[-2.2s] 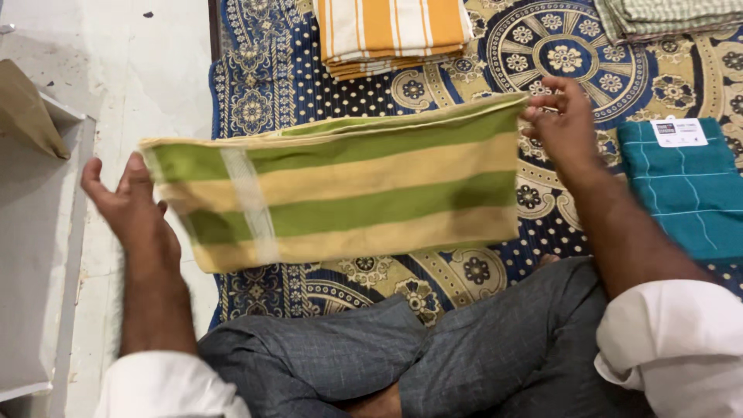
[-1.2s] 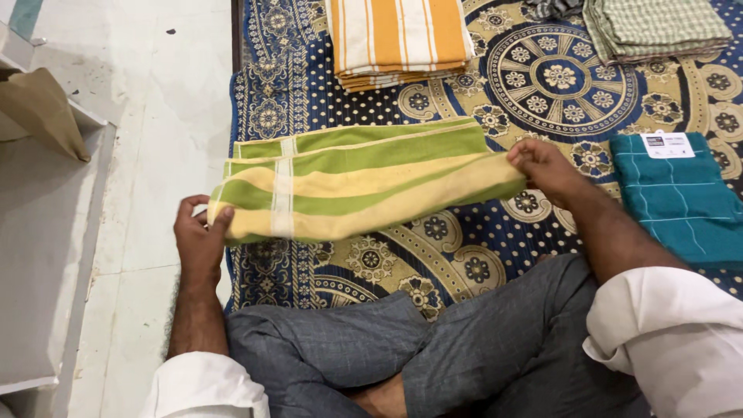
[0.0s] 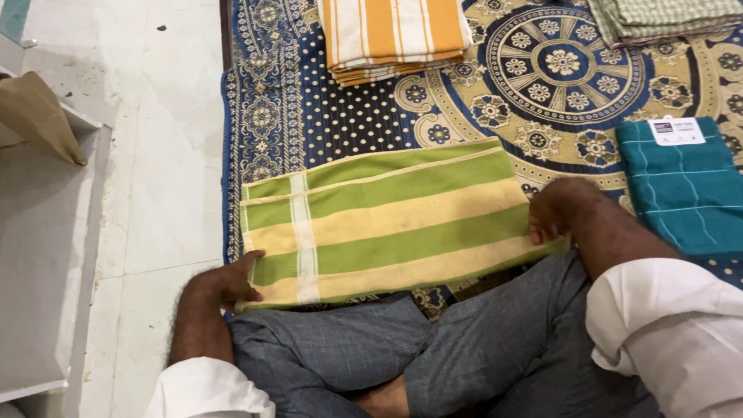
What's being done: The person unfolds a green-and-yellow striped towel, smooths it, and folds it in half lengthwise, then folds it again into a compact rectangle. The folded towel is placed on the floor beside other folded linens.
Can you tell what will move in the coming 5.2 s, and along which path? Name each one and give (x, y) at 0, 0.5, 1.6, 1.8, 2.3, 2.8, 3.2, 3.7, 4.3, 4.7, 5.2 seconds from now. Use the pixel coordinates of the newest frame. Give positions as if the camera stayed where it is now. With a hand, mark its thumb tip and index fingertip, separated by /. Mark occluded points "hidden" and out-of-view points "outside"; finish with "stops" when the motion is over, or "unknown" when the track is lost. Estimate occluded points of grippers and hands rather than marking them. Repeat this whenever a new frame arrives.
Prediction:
green-and-yellow striped towel: (389, 226) (389, 223) (378, 222) (378, 211) (378, 207) (380, 212) (380, 210) (379, 201) (375, 203) (375, 202) (385, 209)
left hand: (259, 299)/(262, 257) (269, 212)/(238, 184) (243, 177)/(239, 169) (236, 163)/(237, 155) (239, 160)/(223, 144) (259, 201)/(246, 181) (234, 169)/(225, 165) (240, 170)/(230, 158) (234, 176)/(223, 179) (255, 190)/(219, 180) (264, 269)/(245, 231)
right hand: (536, 231)/(528, 230) (500, 173)/(504, 147) (496, 142)/(499, 142) (504, 129)/(509, 126) (504, 124)/(506, 111) (496, 149)/(492, 140) (504, 142)/(509, 139) (493, 143)/(494, 125) (485, 142)/(493, 100) (485, 144)/(500, 98) (501, 193)/(506, 166)

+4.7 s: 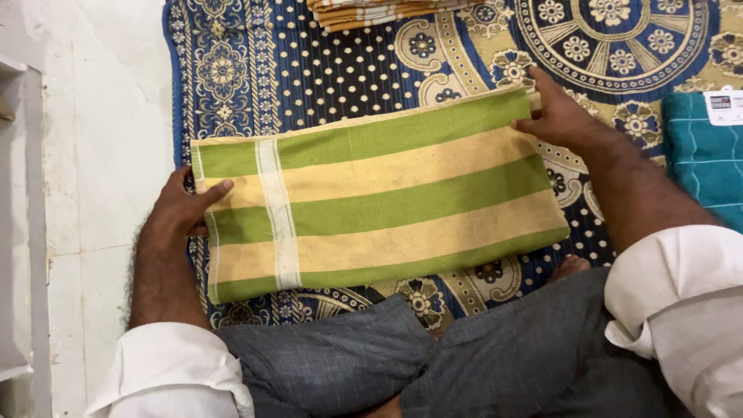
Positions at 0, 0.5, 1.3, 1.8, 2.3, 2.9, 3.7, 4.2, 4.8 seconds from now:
green-and-yellow striped towel: (375, 197) (387, 204) (385, 209) (379, 217) (381, 185) (363, 171) (352, 165) (353, 162) (349, 168)
left hand: (232, 185)/(190, 170) (251, 273)/(227, 227) (252, 276)/(231, 254) (263, 259)/(257, 236) (172, 126)/(180, 94) (361, 261)/(350, 209) (369, 260)/(383, 236) (375, 257)/(394, 241) (387, 308)/(381, 298)
right hand: (511, 125)/(533, 64) (526, 188)/(532, 150) (539, 187)/(534, 143) (503, 193)/(486, 177) (558, 152)/(558, 102) (440, 263)/(440, 220) (466, 244)/(484, 184) (468, 247)/(478, 196) (466, 239)/(475, 189)

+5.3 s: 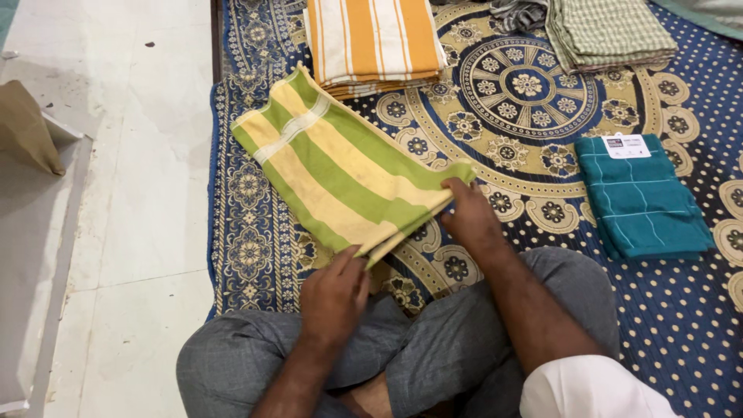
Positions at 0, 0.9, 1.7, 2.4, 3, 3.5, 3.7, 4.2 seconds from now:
green-and-yellow striped towel: (346, 172) (360, 221) (374, 257) (371, 230) (380, 232) (376, 225) stops
left hand: (366, 275)/(361, 263) (338, 311)/(340, 310) (292, 209)/(272, 198) (303, 175)/(293, 154) (315, 186)/(305, 158) (360, 183)/(348, 153) (330, 172)/(310, 150) (350, 182)/(344, 152)
right hand: (444, 219)/(446, 184) (472, 286)/(463, 284) (402, 186)/(404, 162) (402, 162)/(383, 133) (416, 169)/(414, 136) (368, 191)/(365, 157) (379, 187)/(384, 151) (373, 185)/(376, 149)

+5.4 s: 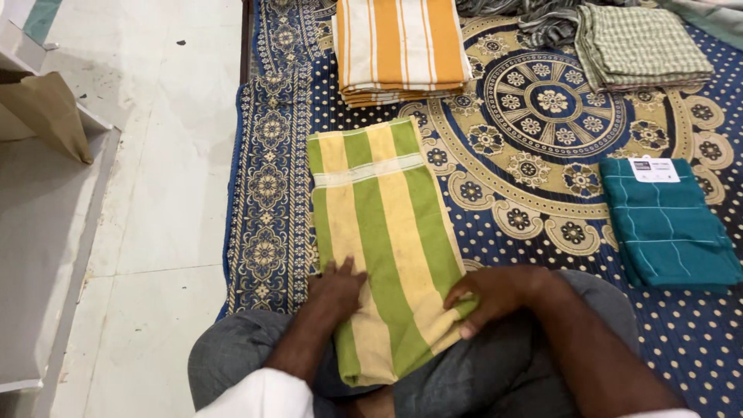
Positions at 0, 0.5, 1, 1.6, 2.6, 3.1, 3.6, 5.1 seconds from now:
green-and-yellow striped towel: (385, 246) (385, 253) (380, 240) (387, 264) (380, 221) (381, 228) stops
left hand: (357, 307)/(366, 273) (338, 343)/(362, 333) (341, 323)/(351, 306) (329, 327)/(337, 326) (318, 211)/(280, 186) (327, 234)/(326, 215) (327, 236)/(331, 215) (319, 228)/(315, 206)
right hand: (469, 337)/(449, 305) (477, 326)/(460, 307) (466, 261)/(461, 247) (495, 310)/(487, 302) (437, 183)/(442, 149) (428, 226)/(423, 197) (432, 228)/(420, 201) (426, 222)/(423, 198)

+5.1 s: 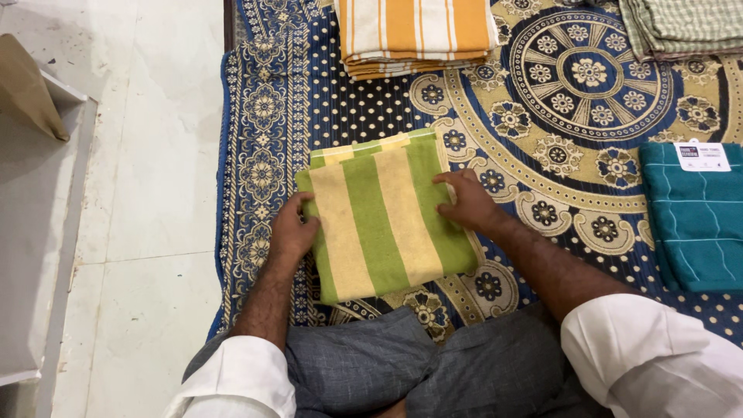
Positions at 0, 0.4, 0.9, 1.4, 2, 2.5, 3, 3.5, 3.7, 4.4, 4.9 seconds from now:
green-and-yellow striped towel: (388, 218) (388, 218) (381, 201) (386, 202) (387, 200) (387, 196) (382, 202) (381, 201) (385, 192) (384, 183) (377, 255)
left hand: (317, 219)/(312, 193) (324, 222)/(317, 205) (322, 196)/(306, 163) (332, 221)/(312, 173) (331, 260)/(303, 202) (320, 224)/(326, 222) (331, 259)/(324, 229) (341, 281)/(334, 221) (328, 249)/(319, 213) (310, 221)/(305, 211) (233, 196)/(237, 176)
right hand: (438, 211)/(434, 182) (431, 209)/(423, 162) (434, 194)/(409, 153) (445, 211)/(439, 169) (458, 235)/(459, 176) (471, 210)/(474, 175) (463, 241)/(453, 209) (465, 261)/(443, 210) (464, 236)/(455, 178) (473, 207)/(467, 175) (518, 165)/(522, 124)

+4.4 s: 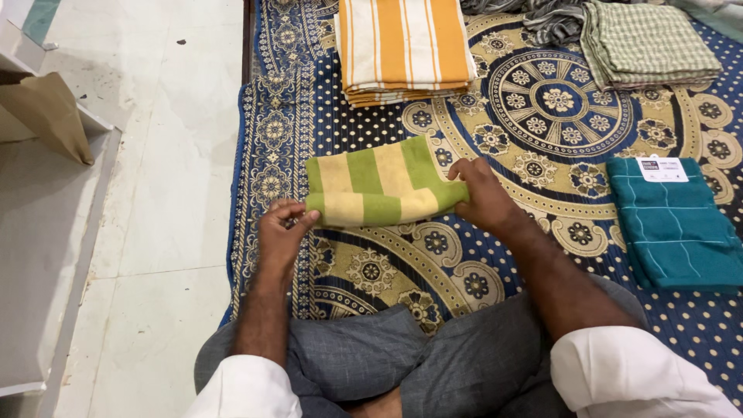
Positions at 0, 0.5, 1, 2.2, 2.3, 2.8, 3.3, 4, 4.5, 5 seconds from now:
green-and-yellow striped towel: (381, 186) (375, 234) (382, 225) stops
left hand: (316, 219)/(312, 211) (257, 184)/(260, 172) (335, 235)/(323, 212) (333, 244)/(328, 208) (333, 245)/(327, 212) (333, 255)/(323, 220) (355, 265)/(342, 215) (403, 255)/(393, 208) (427, 272)/(431, 254) (382, 263)/(364, 220)
right hand: (458, 207)/(452, 179) (486, 157)/(488, 126) (439, 210)/(440, 182) (455, 249)/(438, 223) (453, 249)/(437, 223) (445, 245)/(437, 224) (431, 215)/(451, 194) (415, 218)/(408, 217) (427, 224)/(431, 218) (452, 239)/(456, 218)

